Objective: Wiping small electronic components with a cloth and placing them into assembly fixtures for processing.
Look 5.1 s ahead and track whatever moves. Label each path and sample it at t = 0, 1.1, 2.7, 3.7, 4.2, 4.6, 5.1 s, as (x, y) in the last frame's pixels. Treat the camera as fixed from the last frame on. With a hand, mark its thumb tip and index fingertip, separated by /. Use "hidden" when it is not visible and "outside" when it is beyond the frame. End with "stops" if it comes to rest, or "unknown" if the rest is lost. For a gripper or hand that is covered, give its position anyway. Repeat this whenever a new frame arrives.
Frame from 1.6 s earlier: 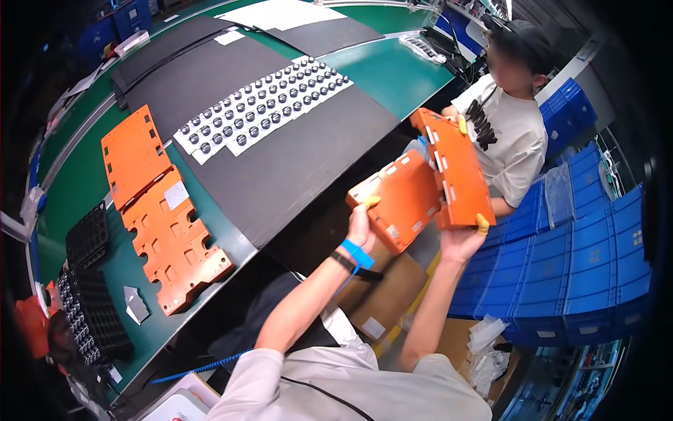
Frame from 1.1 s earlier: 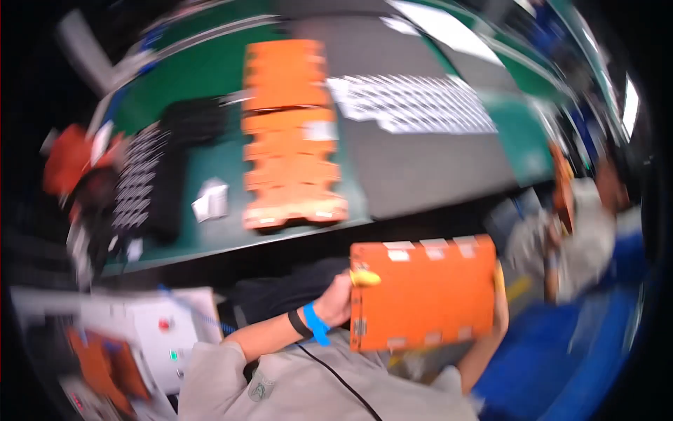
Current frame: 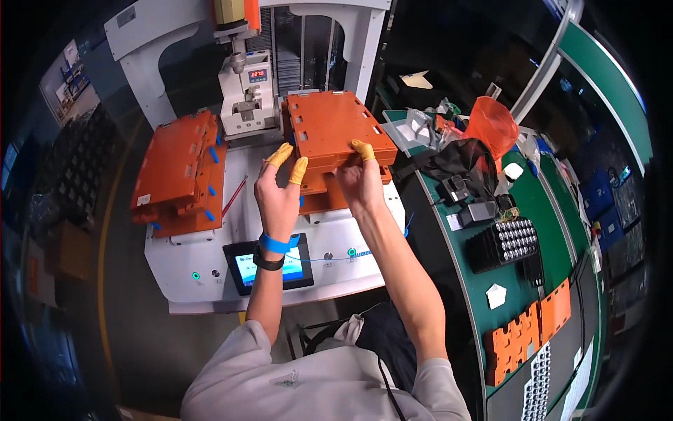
orange hinged fixture: (173, 163) (194, 167) (163, 150) (485, 373) outside outside outside
left hand: (302, 162)/(287, 150) (211, 202)/(211, 185) (122, 162)/(138, 161) (395, 302)/(431, 301) (393, 411)/(399, 410) (403, 393)/(402, 394) (410, 389)/(403, 392)
right hand: (356, 139)/(347, 136) (342, 277)/(344, 256) (333, 267)/(335, 250) (442, 409)/(456, 382) outside outside outside

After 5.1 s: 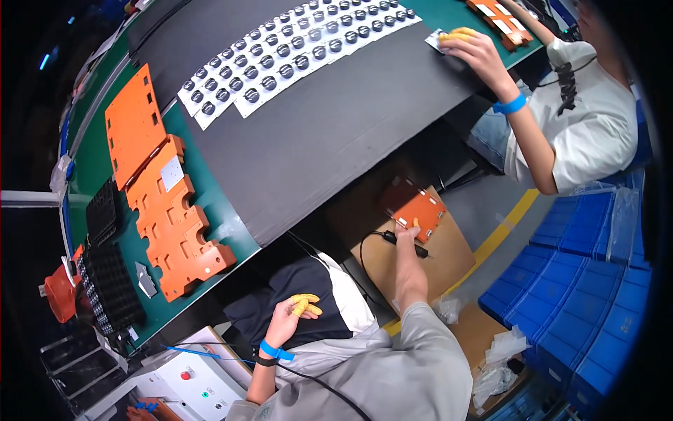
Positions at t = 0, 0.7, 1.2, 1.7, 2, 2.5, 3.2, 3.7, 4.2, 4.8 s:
orange hinged fixture: (413, 208) (421, 205) (422, 222) stops
stack of white circuit boards: (145, 279) (145, 279) (145, 279) (145, 279) (151, 276) (151, 273) (143, 279) (147, 284) (142, 294) (157, 311)
left hand: (304, 299)/(315, 298) (239, 329)/(228, 333) (158, 278)/(141, 261) (157, 280)/(141, 264) (158, 279)/(142, 262) (155, 275)/(142, 261) (144, 275)/(129, 260) (148, 276)/(133, 274) (146, 285)/(127, 279) (139, 290)/(143, 274)
right hand: (415, 215)/(412, 209) (426, 218)/(417, 217) (407, 222)/(397, 215) (407, 224)/(396, 217) (402, 223)/(386, 217) (398, 214)/(386, 208) (387, 196)/(375, 189) (280, 276)/(270, 268) (102, 280)/(85, 268) (97, 275)/(90, 267)

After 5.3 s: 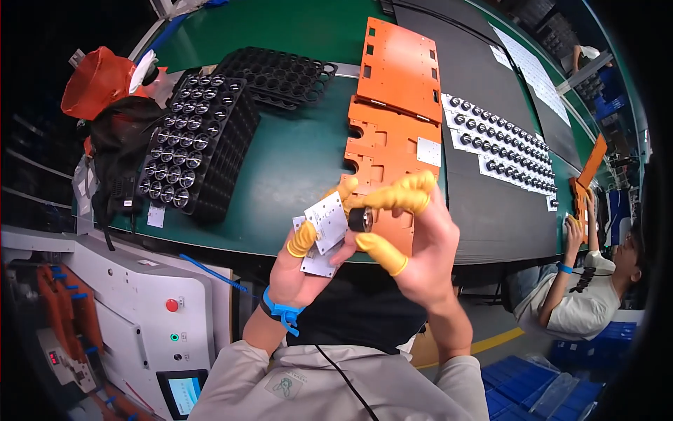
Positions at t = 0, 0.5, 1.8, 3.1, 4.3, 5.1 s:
stack of white circuit boards: (318, 250) (337, 247) (353, 230) (308, 226) (291, 235) (264, 240)
white circuit board: (328, 219) (346, 202) (372, 213) (422, 189) (429, 184) (429, 184)
round black lens: (361, 219) (360, 205) (390, 210) hidden hidden hidden
left hand: (296, 216)/(343, 189) (336, 215)/(352, 178) (392, 234)/(375, 181) (292, 184)/(312, 169) (263, 192)/(301, 186) (251, 211)/(287, 192)
right hand: (357, 237)/(372, 199) (352, 222)/(370, 195) (389, 227)/(392, 217) (432, 184)/(435, 202) (312, 230)/(296, 202) (220, 146)/(213, 124)

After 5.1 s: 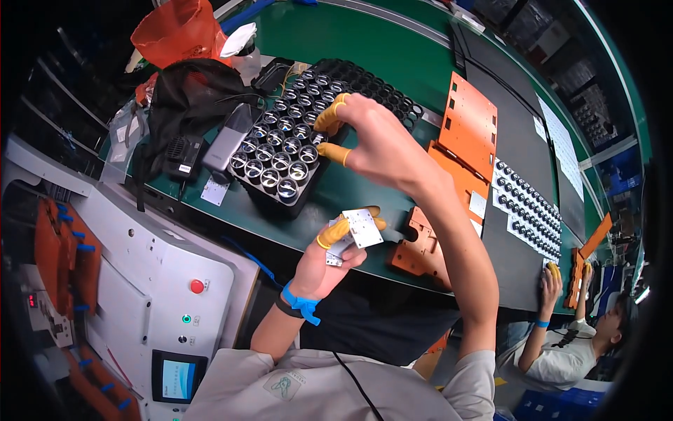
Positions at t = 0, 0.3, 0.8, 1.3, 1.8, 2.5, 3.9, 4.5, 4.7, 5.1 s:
stack of white circuit boards: (339, 247) (337, 236) (369, 252) (387, 251) (405, 258) (402, 257) (360, 230) (383, 207) (369, 190) (246, 237)
white circuit board: (362, 227) (369, 228) (409, 237) (423, 252) (430, 235) (467, 262) (458, 256) (466, 268) stops
round black lens: (319, 139) (378, 189) (411, 234) (422, 240) (428, 230) hidden hidden hidden hidden hidden
left hand: (336, 217)/(368, 209) (355, 241)/(356, 197) (401, 256)/(391, 205) (415, 255)/(418, 221) (412, 247)/(419, 214) (423, 250)/(430, 221) (363, 220)/(376, 192) (368, 183)/(383, 177) (369, 176)/(379, 175) (381, 184)/(394, 194)
right hand: (328, 149)/(327, 126) (381, 203)/(388, 175) (415, 244)/(417, 219) (424, 255)/(434, 234) (424, 247)/(434, 222) (467, 264)/(464, 265) (458, 254)/(463, 267) (478, 270)/(485, 265) (329, 305)/(324, 297) (88, 326)/(74, 312)

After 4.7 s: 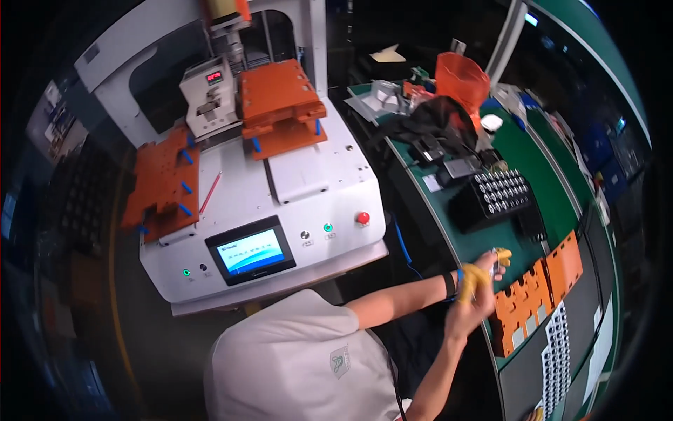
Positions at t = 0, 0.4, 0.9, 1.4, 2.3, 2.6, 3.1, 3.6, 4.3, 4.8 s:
orange hinged fixture: (279, 93) (279, 93) (279, 92) (271, 77) (282, 93) stops
stack of white circuit boards: (496, 262) (430, 223) (321, 167) (321, 167) (321, 168) (341, 161) (368, 222) (443, 258) (454, 270) (492, 271)
white circuit board: hidden hidden hidden hidden hidden hidden hidden hidden (471, 265) (507, 280)
round black lens: hidden hidden hidden hidden hidden hidden hidden hidden (503, 205) (522, 279)
left hand: (503, 253)/(507, 257) (508, 261)/(507, 275) (331, 174)/(320, 169) (337, 181)/(326, 171) (325, 169)/(315, 163) (345, 169)/(331, 157) (372, 217)/(367, 208) (443, 237)/(460, 243) (468, 249)/(477, 259) (499, 291)/(509, 258)
right hand: (471, 279)/(474, 272) (302, 142)/(301, 124) (257, 90)/(263, 83) (220, 108)/(222, 100) (253, 100)/(268, 93) (225, 205)/(220, 192) (226, 297)/(220, 287) (265, 285)/(259, 269) (503, 212)/(507, 209) (518, 285)/(527, 277)

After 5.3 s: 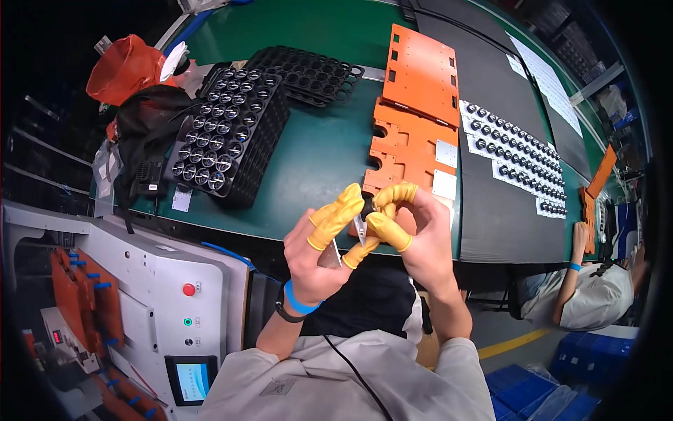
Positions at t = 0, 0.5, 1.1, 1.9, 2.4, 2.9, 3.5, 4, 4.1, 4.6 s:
stack of white circuit boards: (330, 255) (347, 245) (353, 207) (355, 161) (356, 140) (377, 220) (330, 237) (292, 249) (305, 244) (293, 219)
white circuit board: (359, 226) (375, 224) (402, 207) (382, 132) (391, 137) stops
round black lens: (368, 206) (382, 208) (401, 200) hidden hidden hidden hidden hidden hidden hidden
left hand: (368, 237)/(352, 200) (386, 237)/(368, 200) (390, 209)/(385, 176) (367, 130)/(359, 127) (376, 131)/(369, 132) (364, 174)/(404, 177) (342, 237)/(358, 234) (303, 246)/(317, 223) (308, 244)/(322, 216) (311, 208)/(308, 188)
right hand: (367, 224)/(374, 204) (381, 216)/(386, 200) (392, 213)/(406, 183) (423, 222)/(442, 191) (370, 235)/(384, 205) (375, 245)/(389, 212) (348, 252)/(345, 219) (313, 262)/(301, 217) (322, 259)/(320, 207) (291, 164)/(291, 139)

